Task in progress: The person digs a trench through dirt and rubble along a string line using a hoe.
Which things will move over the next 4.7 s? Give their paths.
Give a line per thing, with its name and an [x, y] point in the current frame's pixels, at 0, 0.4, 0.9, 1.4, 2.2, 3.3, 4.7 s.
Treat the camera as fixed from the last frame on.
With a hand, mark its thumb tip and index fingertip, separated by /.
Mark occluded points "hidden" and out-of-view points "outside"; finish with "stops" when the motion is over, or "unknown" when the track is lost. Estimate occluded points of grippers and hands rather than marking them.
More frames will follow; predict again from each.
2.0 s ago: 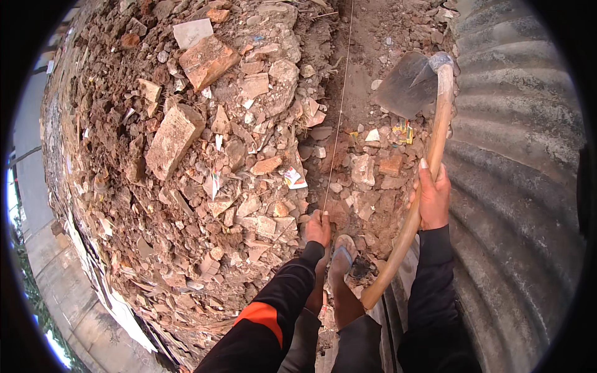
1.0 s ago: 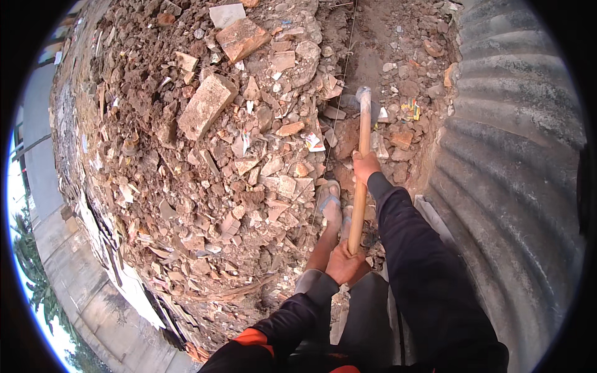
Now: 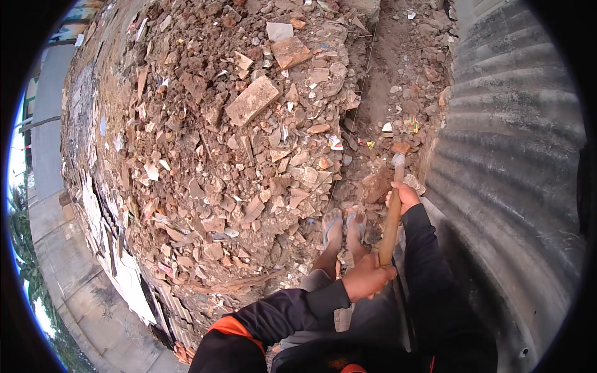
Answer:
hoe with wooden handle: [396, 198] [240, 239] [356, 201] [391, 115] [370, 168] [356, 253] [380, 158]
left hand: [393, 271]/[387, 274] [170, 366]/[171, 357] [296, 314]/[288, 308] [380, 185]/[377, 182] [364, 247]/[361, 247] [346, 302]/[343, 305] [353, 229]/[351, 223]
right hand: [391, 181]/[391, 185] [225, 234]/[229, 235] [333, 209]/[340, 211] [380, 118]/[388, 119] [361, 181]/[373, 180] [356, 231]/[356, 232] [371, 161]/[378, 160]

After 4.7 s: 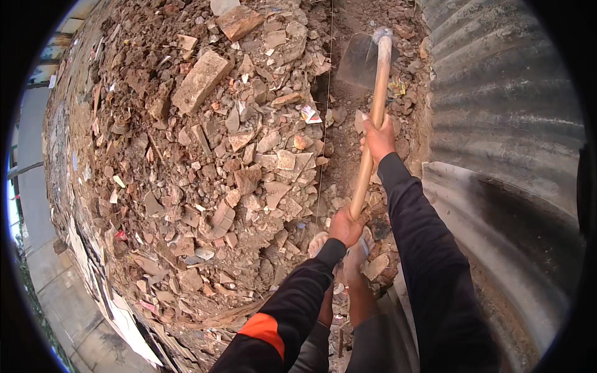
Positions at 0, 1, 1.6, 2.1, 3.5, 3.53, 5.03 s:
hoe with wooden handle: [377, 112] [368, 149] [349, 190] [369, 175] [351, 209] [344, 212] [356, 277]
left hand: [363, 221]/[358, 214] [368, 244]/[363, 241] [356, 291]/[354, 285] [353, 271]/[347, 264] [346, 299]/[345, 294] [346, 304]/[345, 299] [357, 346]/[352, 345]
right hand: [365, 119]/[374, 118] [360, 154]/[372, 154] [340, 202]/[353, 198] [355, 188]/[370, 184] [339, 217]/[356, 208] [336, 222]/[353, 212] [349, 260]/[358, 256]

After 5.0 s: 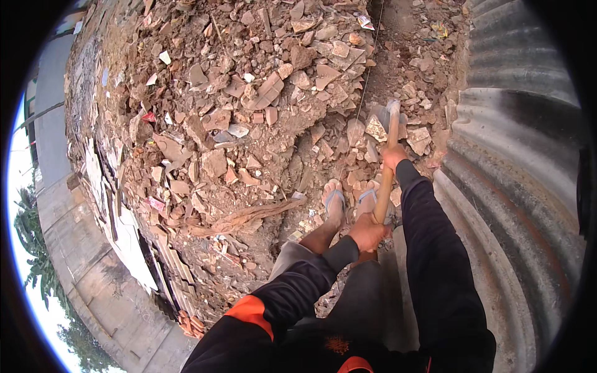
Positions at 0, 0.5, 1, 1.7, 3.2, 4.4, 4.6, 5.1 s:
hoe with wooden handle: [391, 154] [290, 230] [267, 237] [385, 102] [368, 164] [115, 274] [218, 282] [391, 189]
left hand: [390, 230]/[384, 230] [205, 318]/[210, 303] [195, 330]/[189, 318] [374, 182]/[370, 180] [373, 240]/[369, 242] [99, 315]/[99, 309] [186, 336]/[184, 326] [344, 275]/[337, 267]
right hand: [382, 145]/[389, 148] [345, 155]/[341, 162] [259, 228]/[264, 225] [374, 103]/[384, 107] [362, 170]/[369, 170] [113, 257]/[119, 252] [245, 228]/[251, 230] [375, 191]/[377, 194]

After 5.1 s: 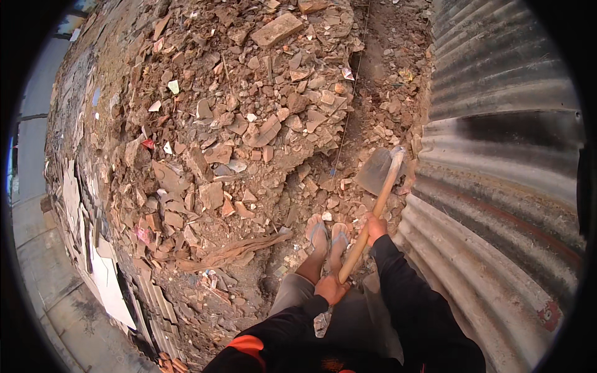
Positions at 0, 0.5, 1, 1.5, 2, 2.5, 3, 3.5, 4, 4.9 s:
hoe with wooden handle: [379, 207] [379, 140] [378, 139] [382, 147] [384, 147] [365, 157] [355, 196] [360, 197] [357, 203] [323, 283]
left hand: [348, 283]/[339, 279] [367, 200]/[363, 194] [361, 209]/[355, 204] [370, 221]/[364, 214] [375, 212]/[370, 208] [373, 222]/[367, 221] [356, 260]/[348, 260] [370, 248]/[361, 252] [360, 263]/[352, 264] [280, 353]/[276, 351]
right hand: [365, 211]/[366, 215] [369, 141]/[372, 143] [369, 148]/[371, 151] [373, 162]/[378, 159] [375, 158]/[379, 155] [362, 168]/[370, 166] [346, 213]/[359, 206] [354, 204]/[362, 199] [348, 213]/[357, 211] [356, 224]/[356, 226]

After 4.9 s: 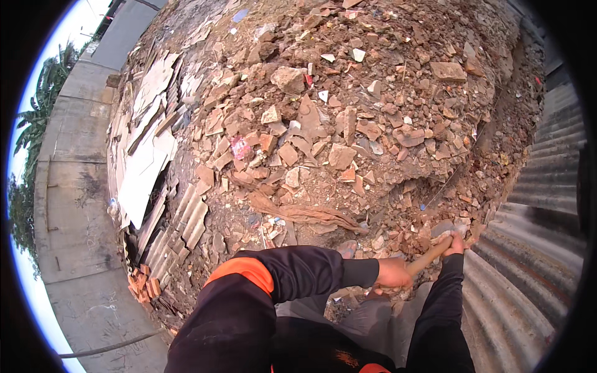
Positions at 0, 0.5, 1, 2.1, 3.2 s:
hoe with wooden handle: [432, 254] [236, 225] [432, 246] [415, 239] [426, 276]
left hand: [409, 288]/[399, 289] [146, 240]/[140, 229] [380, 297]/[375, 291] [396, 288]/[391, 285] [398, 321]/[391, 321]
right hand: [451, 231]/[449, 233] [251, 219]/[248, 217] [423, 244]/[423, 246] [403, 250]/[410, 251] [431, 255]/[430, 258]

